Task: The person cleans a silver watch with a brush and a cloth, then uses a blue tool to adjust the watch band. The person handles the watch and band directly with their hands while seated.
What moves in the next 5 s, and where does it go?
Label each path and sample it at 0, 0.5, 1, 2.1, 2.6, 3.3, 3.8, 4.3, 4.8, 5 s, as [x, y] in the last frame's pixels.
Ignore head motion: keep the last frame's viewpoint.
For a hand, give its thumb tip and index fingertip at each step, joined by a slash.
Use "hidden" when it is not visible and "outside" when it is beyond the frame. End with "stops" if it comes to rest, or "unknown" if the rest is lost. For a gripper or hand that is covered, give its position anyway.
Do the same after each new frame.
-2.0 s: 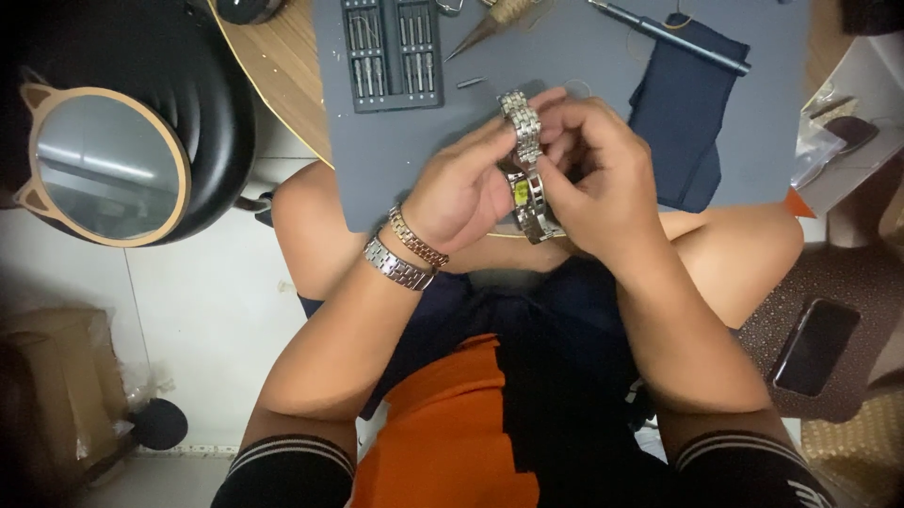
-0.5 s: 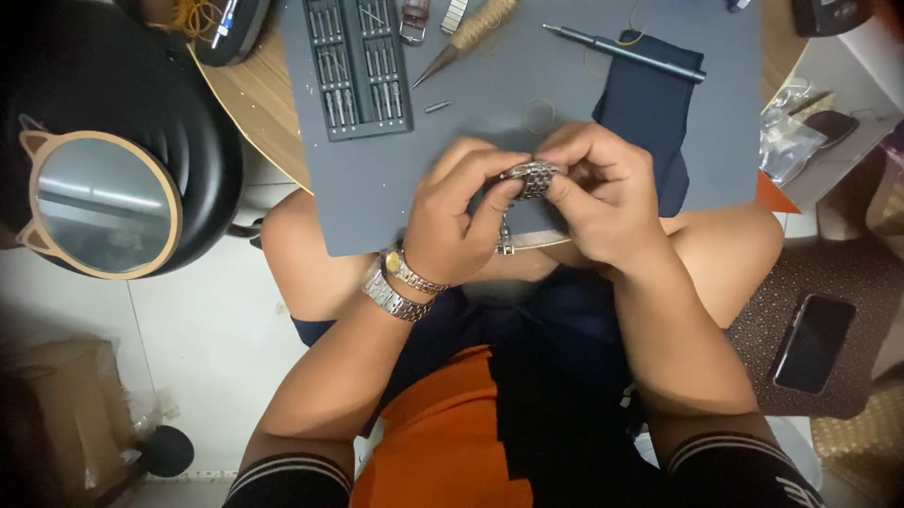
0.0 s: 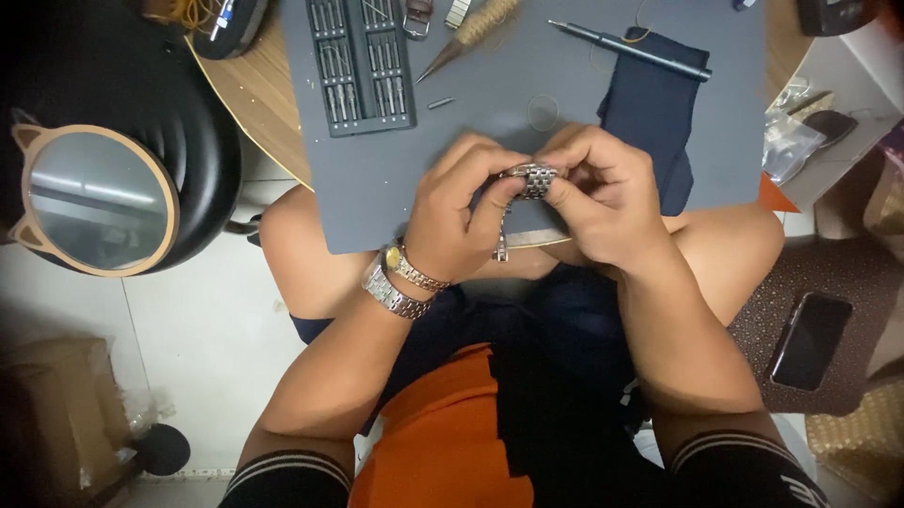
silver metal-link watch: [528, 181] [534, 182] [537, 182] [502, 185] [524, 204] [499, 191] [508, 192] [518, 199] [515, 206] [509, 206]
left hand: [519, 173]/[532, 162] [523, 175]/[537, 160] [526, 175]/[540, 156] [492, 154]/[519, 154] [503, 184]/[517, 207] [473, 166]/[478, 211] [490, 168]/[485, 209] [500, 172]/[489, 215] [505, 173]/[491, 215] [495, 172]/[483, 217]
right hand: [531, 182]/[543, 172] [532, 181]/[546, 174] [537, 179]/[548, 172] [510, 171]/[535, 207] [532, 187]/[558, 228] [518, 177]/[531, 225] [522, 173]/[536, 226] [529, 176]/[547, 228] [529, 186]/[540, 235] [521, 191]/[530, 232]

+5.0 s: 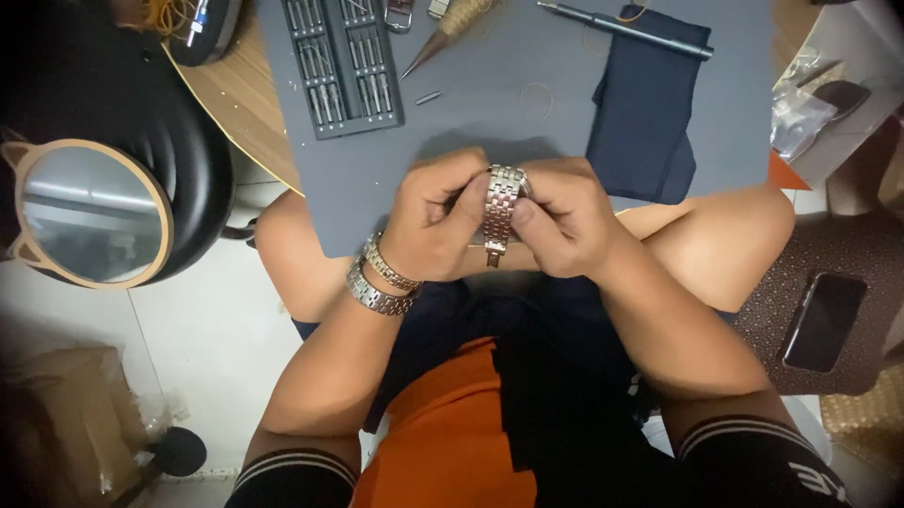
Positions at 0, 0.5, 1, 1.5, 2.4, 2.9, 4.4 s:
silver metal-link watch: [503, 202] [508, 205] [494, 222] [492, 229] [545, 351] [548, 387] [570, 362]
left hand: [486, 168]/[477, 214] [493, 170]/[486, 212] [489, 183]/[492, 221] [483, 191]/[476, 228] [516, 368]/[541, 337] [501, 388]/[523, 375] [536, 373]/[552, 342]
right hand: [515, 186]/[527, 227] [518, 187]/[532, 233] [497, 223]/[528, 239] [493, 239]/[529, 245] [544, 324]/[535, 332] [550, 360]/[549, 329] [573, 335]/[562, 313]

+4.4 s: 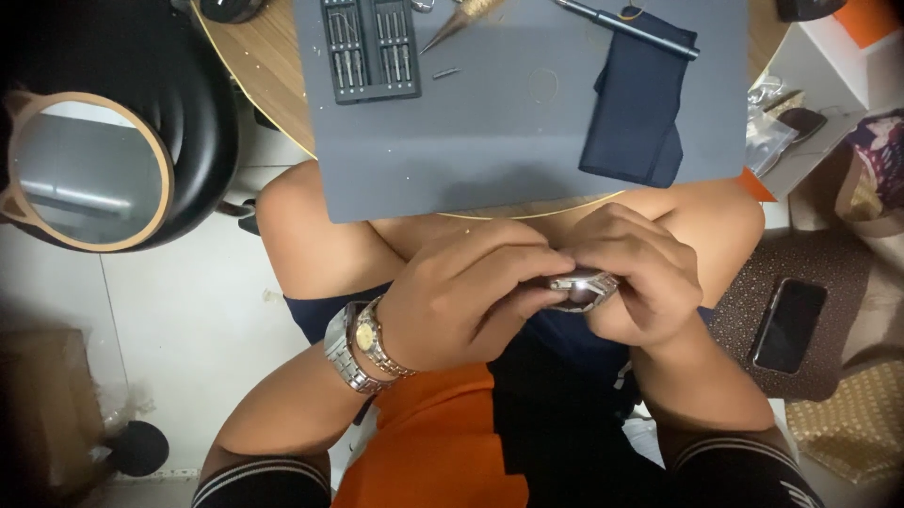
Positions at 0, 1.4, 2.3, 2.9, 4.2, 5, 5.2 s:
silver metal-link watch: [581, 288] [563, 251] [551, 250] [557, 243] [566, 280] [577, 315] [582, 319]
left hand: [552, 288]/[567, 262] [549, 253]/[550, 230] [544, 246]/[540, 237] [538, 239]/[544, 227] [549, 280]/[568, 266] [555, 295]/[583, 291] [572, 306]/[594, 302]
right hand: [581, 269]/[570, 253] [568, 248]/[555, 229] [542, 249]/[551, 251] [563, 250]/[559, 242] [587, 280]/[597, 283] [601, 318]/[604, 306] [608, 324]/[604, 313]

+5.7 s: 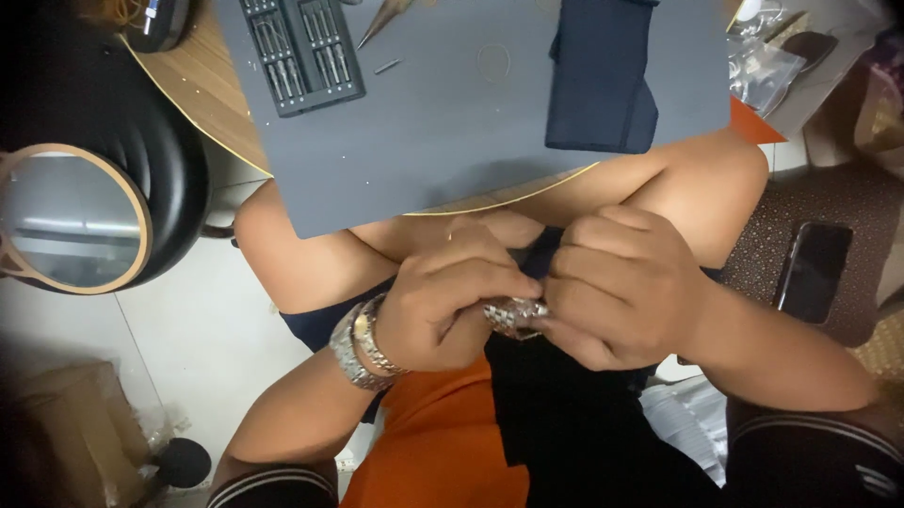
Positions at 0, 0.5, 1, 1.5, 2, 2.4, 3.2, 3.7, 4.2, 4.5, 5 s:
silver metal-link watch: [516, 315] [489, 269] [505, 279] [521, 315] [534, 288] [524, 276] [517, 273] [521, 268] [505, 263] [491, 262] [499, 256]
left hand: [495, 277]/[531, 289] [481, 238]/[502, 235] [490, 267]/[522, 254] [494, 287]/[523, 277] [510, 286]/[527, 260] [501, 272]/[519, 253] [484, 267]/[510, 247] [505, 265]/[520, 239] [489, 257]/[510, 237] [467, 254]/[490, 234] [490, 249]/[506, 240]
right hand: [538, 311]/[565, 296] [506, 300]/[540, 281] [518, 286]/[549, 281] [558, 299]/[544, 282] [568, 289]/[564, 264] [553, 267]/[542, 254] [542, 269]/[533, 250] [544, 262]/[532, 242] [528, 263]/[527, 242] [501, 268]/[514, 249] [513, 256]/[539, 277]

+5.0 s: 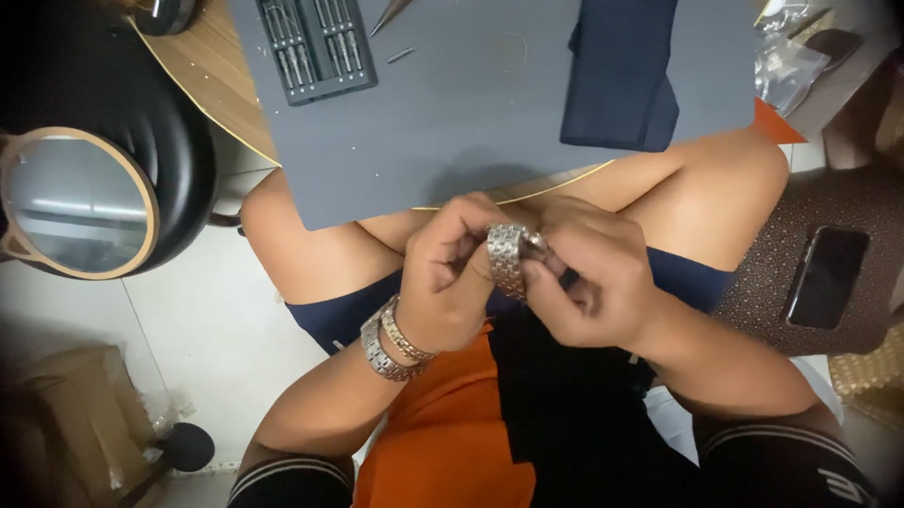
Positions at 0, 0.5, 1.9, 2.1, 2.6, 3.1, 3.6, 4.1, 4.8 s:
silver metal-link watch: [511, 254] [524, 265] [522, 283] [531, 293] [503, 323] [505, 333] [520, 341] [522, 331] [536, 351]
left hand: [502, 246]/[519, 237] [515, 248]/[530, 244] [503, 272]/[518, 256] [519, 282]/[530, 276] [488, 293]/[474, 298] [488, 300]/[502, 308] [526, 350]/[529, 302] [514, 294]/[523, 298] [531, 338]/[530, 327]
right hand: [526, 254]/[551, 276] [537, 261]/[550, 281] [540, 294]/[553, 284] [549, 308]/[566, 298] [521, 326]/[561, 307] [530, 334]/[525, 298] [557, 331]/[548, 310] [556, 325]/[552, 306] [567, 341]/[560, 321]

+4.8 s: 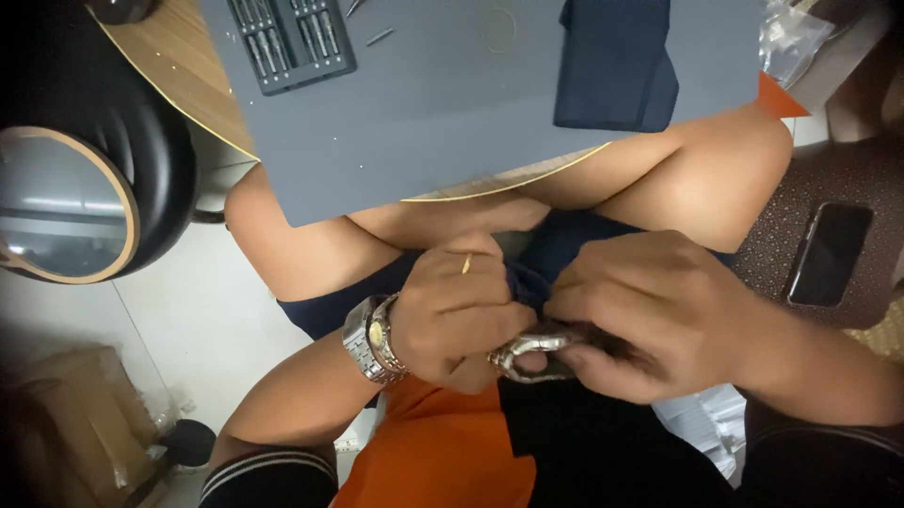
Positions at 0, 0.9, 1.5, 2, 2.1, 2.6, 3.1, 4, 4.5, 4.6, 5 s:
silver metal-link watch: [533, 353] [547, 294] [537, 277] [515, 249] [517, 241] [492, 205] [493, 166] [465, 52] hidden hidden hidden
left hand: [527, 340]/[527, 326] [514, 290]/[545, 254] [512, 273]/[532, 250] [494, 240]/[505, 236] [507, 237]/[511, 227] [471, 194]/[482, 203] [462, 158]/[480, 162] [429, 49]/[452, 17] outside outside outside
right hand: [565, 342]/[558, 319] [572, 296]/[568, 269] [550, 272]/[550, 253] [521, 247]/[524, 225] [528, 233]/[530, 213] [513, 197]/[510, 191] [510, 145]/[516, 151] [584, 111]/[589, 70] [561, 118]/[555, 107] [557, 123]/[557, 118] [552, 121]/[549, 125]

